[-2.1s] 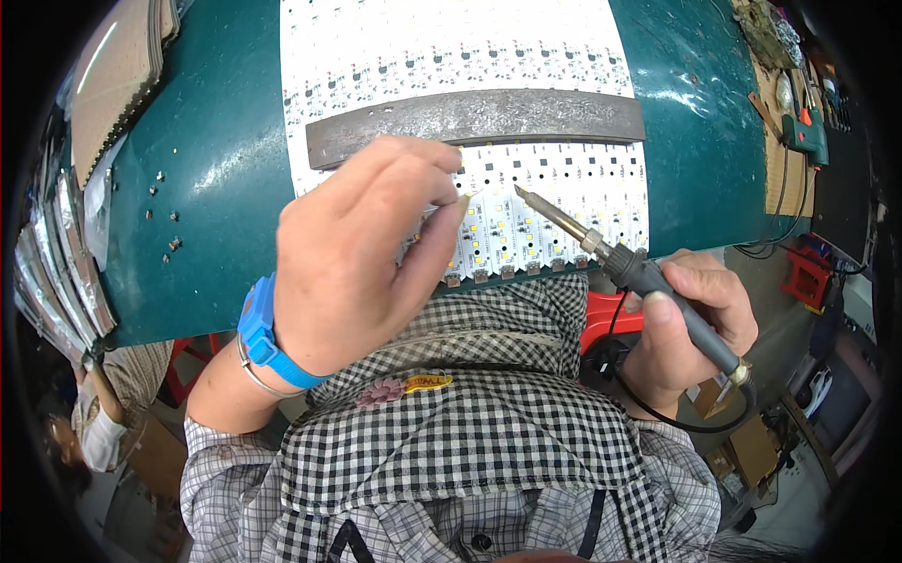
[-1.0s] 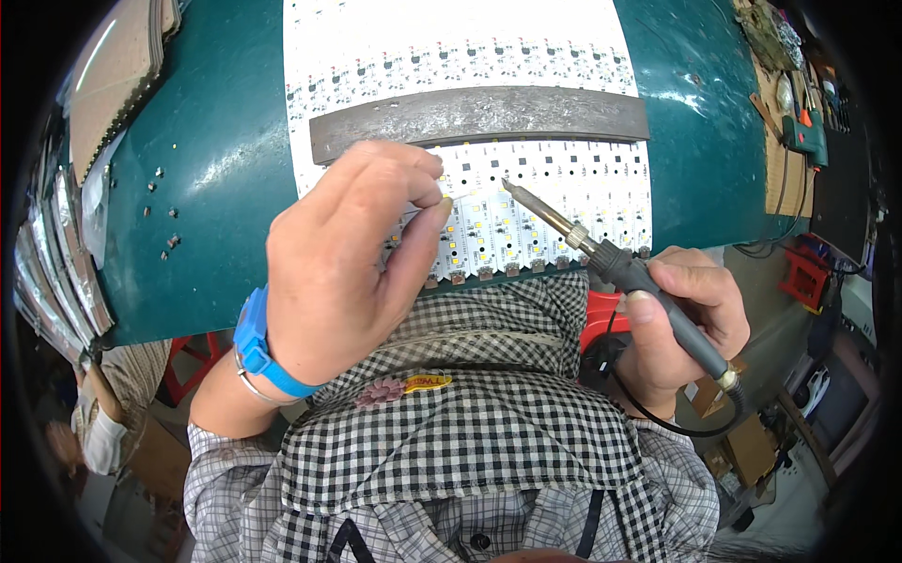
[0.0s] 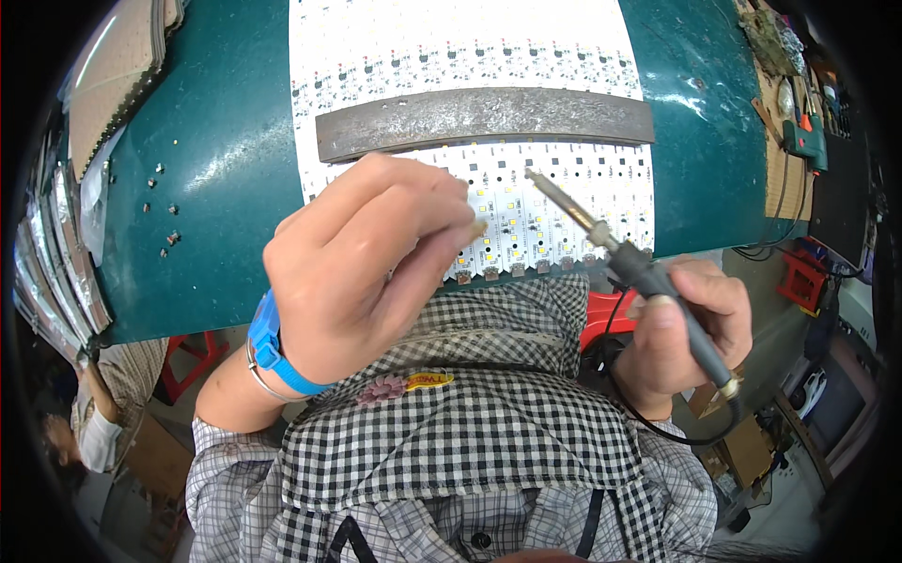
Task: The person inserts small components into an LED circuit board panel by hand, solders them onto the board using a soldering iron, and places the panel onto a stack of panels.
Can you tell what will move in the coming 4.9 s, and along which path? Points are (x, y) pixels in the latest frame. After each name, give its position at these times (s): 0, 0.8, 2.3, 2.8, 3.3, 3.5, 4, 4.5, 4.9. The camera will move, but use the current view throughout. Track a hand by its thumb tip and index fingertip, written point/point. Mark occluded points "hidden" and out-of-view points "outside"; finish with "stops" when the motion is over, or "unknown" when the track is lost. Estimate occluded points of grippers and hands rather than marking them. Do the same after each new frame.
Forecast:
soldering iron: (634, 267) (807, 135) (576, 267) (569, 274) (595, 279) (560, 276) (542, 280) (547, 278) (552, 286)
thin solder wire: (481, 221) (279, 274) (451, 196) (454, 194) (421, 195) (422, 194) (429, 194) (425, 191) (367, 208)
left hand: (448, 219)/(445, 217) (268, 282)/(259, 283) (413, 213)/(412, 206) (419, 206)/(418, 200) (385, 211)/(391, 201) (394, 209)/(397, 201) (398, 214)/(404, 199) (396, 207)/(405, 194) (351, 214)/(347, 215)
right hand: (638, 301)/(683, 270) (815, 123)/(829, 124) (570, 306)/(620, 275) (558, 316)/(610, 285) (589, 320)/(650, 285) (556, 317)/(610, 282) (530, 320)/(586, 285) (538, 324)/(583, 290) (553, 327)/(610, 290)

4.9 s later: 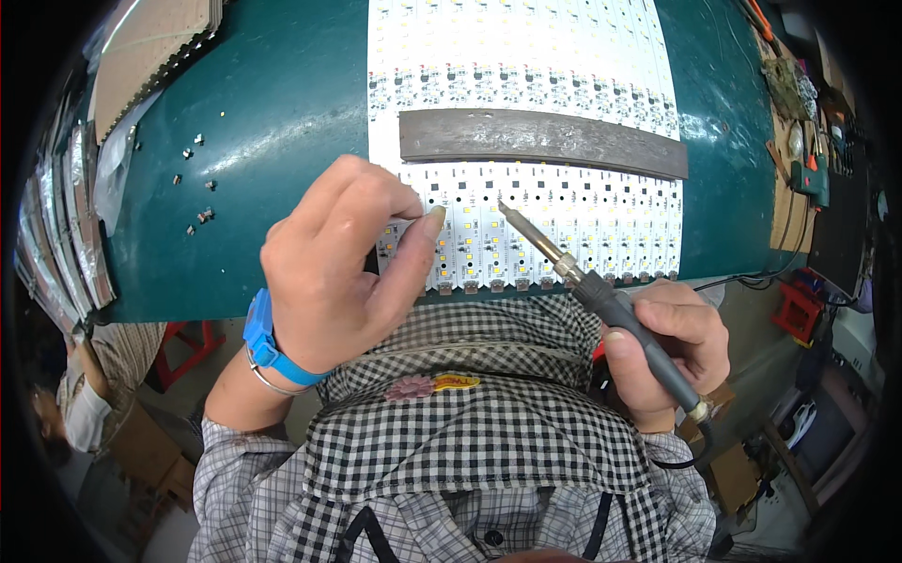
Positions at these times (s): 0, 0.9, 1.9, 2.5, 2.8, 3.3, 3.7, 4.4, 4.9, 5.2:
soldering iron: (599, 297) (560, 293) (559, 291) (539, 297) (549, 298) (562, 290) (531, 286) (519, 300) (526, 305) (510, 294)
thin solder wire: (433, 210) (466, 202) (437, 206) (443, 203) (447, 207) (374, 217) (415, 206) (419, 211) (354, 226) (391, 211)
left hand: (413, 214)/(416, 214) (443, 218)/(449, 206) (413, 218)/(417, 212) (423, 220)/(427, 208) (421, 218)/(422, 211) (372, 214)/(362, 212) (389, 223)/(387, 216) (393, 224)/(393, 215) (361, 217)/(349, 220) (370, 224)/(361, 227)
right hand: (595, 334)/(651, 301) (550, 333)/(597, 309) (546, 324)/(597, 299) (527, 335)/(573, 311) (537, 334)/(583, 308) (552, 342)/(611, 300) (527, 324)/(573, 291) (512, 337)/(556, 308) (521, 345)/(572, 309) (502, 337)/(549, 305)

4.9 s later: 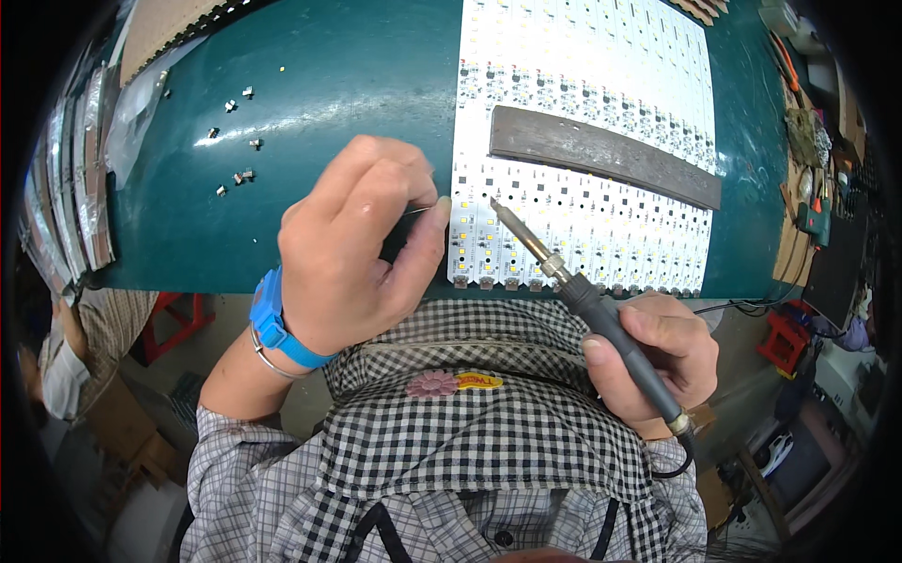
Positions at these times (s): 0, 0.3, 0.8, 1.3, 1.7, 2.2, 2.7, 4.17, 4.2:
soldering iron: (589, 304) (573, 293) (559, 290) (563, 298) (731, 276) (831, 265) (797, 184) (717, 200) (718, 200)
LED circuit board panel: (595, 125) (595, 125) (595, 125) (595, 125) (595, 125) (595, 125) (595, 125) (580, 112) (573, 117)
thin solder wire: (430, 207) (462, 199) (465, 195) hidden hidden hidden (394, 145) hidden hidden
left hand: (435, 199)/(429, 200) (434, 209)/(432, 209) (438, 212)/(441, 208) (447, 214)/(459, 199) (446, 215)/(446, 215) (415, 208)/(411, 209) (398, 152)/(382, 138) (440, 151)/(417, 132) (434, 157)/(413, 138)
right hand: (576, 342)/(634, 311) (558, 333)/(613, 305) (546, 328)/(595, 304) (548, 335)/(595, 311) (737, 324)/(770, 303) (831, 235)/(846, 244) (763, 167)/(770, 148) (679, 197)/(701, 195) (680, 204)/(702, 202)

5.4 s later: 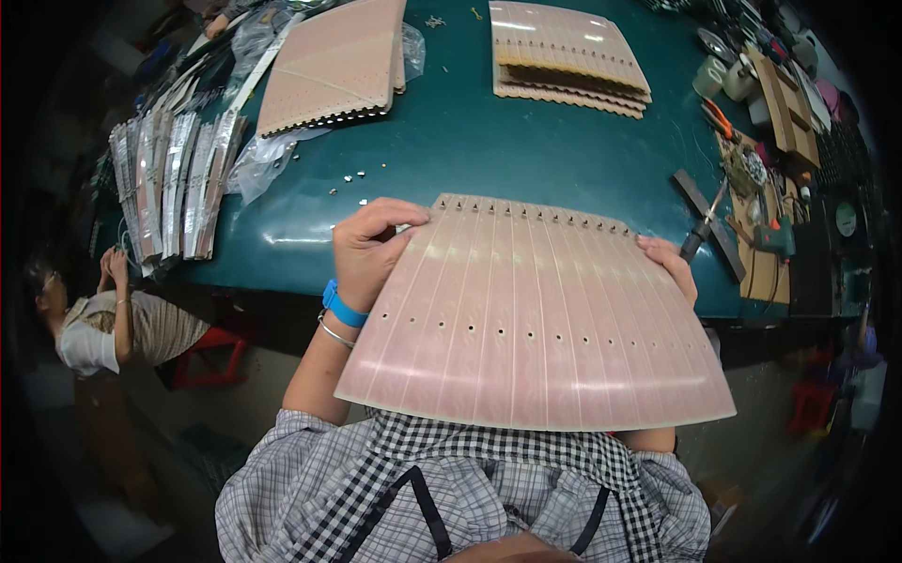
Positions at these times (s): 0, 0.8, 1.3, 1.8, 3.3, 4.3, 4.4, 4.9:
soldering iron: (695, 239) (699, 230) (700, 233) (712, 238) (671, 251) (623, 365) (619, 362) (614, 359)
LED circuit board panel: (533, 303) (525, 321) (525, 326) (553, 345) (524, 239) (528, 268) stops
left hand: (421, 227)/(425, 218) (407, 225)/(407, 214) (406, 227)/(407, 217) (444, 252)/(450, 228) (478, 343)/(522, 301) (466, 346)/(521, 307) (464, 349)/(521, 308) unknown
right hand: (640, 271)/(652, 249) (635, 269)/(652, 250) (635, 272)/(653, 253) (656, 275)/(663, 251) (637, 253)/(652, 232) (631, 379)/(638, 353) (624, 378)/(631, 353) (621, 371)/(627, 349)

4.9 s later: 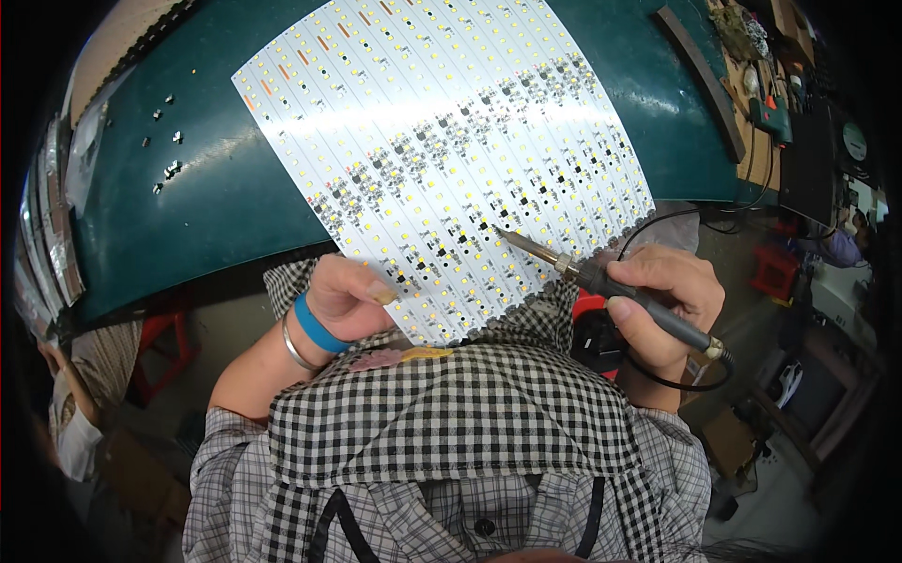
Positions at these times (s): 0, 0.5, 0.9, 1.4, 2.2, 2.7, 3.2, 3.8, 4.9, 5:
soldering iron: (599, 281) (621, 278) (667, 250) (618, 277) (589, 197) (592, 166) (619, 173) (613, 185) (673, 143) (684, 120)
LED circuit board panel: (444, 143) (445, 143) (445, 143) (444, 145) (442, 125) (436, 87) stops
thin solder wire: hidden hidden hidden hidden hidden hidden (501, 249) (452, 162) (456, 173) (458, 172)
right hand: (611, 300)/(618, 267) (628, 316)/(636, 268) (688, 288)/(691, 234) (636, 311)/(635, 266) (549, 259)/(553, 226) (527, 246)/(547, 206) (520, 259)/(543, 239) (667, 170)/(632, 159) (751, 162)/(686, 119) (764, 164)/(691, 103)

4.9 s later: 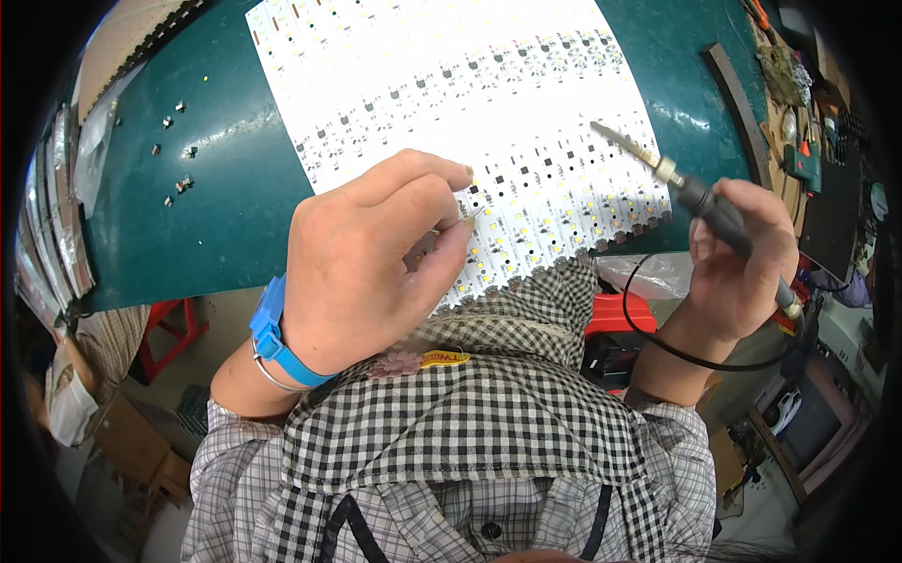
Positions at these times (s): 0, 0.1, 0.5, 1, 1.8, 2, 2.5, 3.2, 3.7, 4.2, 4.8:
soldering iron: (706, 205) (722, 180) (710, 128) (659, 125) (738, 209) (715, 142) (721, 176) (724, 186) (721, 183) (724, 186) (723, 168)
LED circuit board panel: (457, 113) (457, 113) (456, 85) (457, 91) (515, 20) (497, 223) (488, 320) (486, 352) (492, 346) (484, 353) (484, 204)
thin solder wire: (476, 214) (478, 213) hidden hidden hidden hidden (215, 210) (227, 215) hidden hidden hidden
left hand: (451, 221)/(435, 227) (452, 222)/(435, 230) (337, 192)/(308, 180) (330, 174)/(309, 154) (228, 146)/(192, 126) (248, 191)/(226, 166) (255, 216)/(244, 213) (278, 228)/(256, 219) (285, 192)/(260, 163) (310, 189)/(305, 152) (85, 163)/(55, 191)
right hand: (782, 243)/(723, 178) (795, 246)/(731, 159) (673, 143)/(687, 117) (621, 139)/(649, 108) (710, 149)/(740, 150) (665, 180)/(676, 149) (650, 228)/(673, 197) (651, 236)/(675, 203) (638, 226)/(672, 195) (643, 233)/(676, 208) (688, 157)/(722, 134)

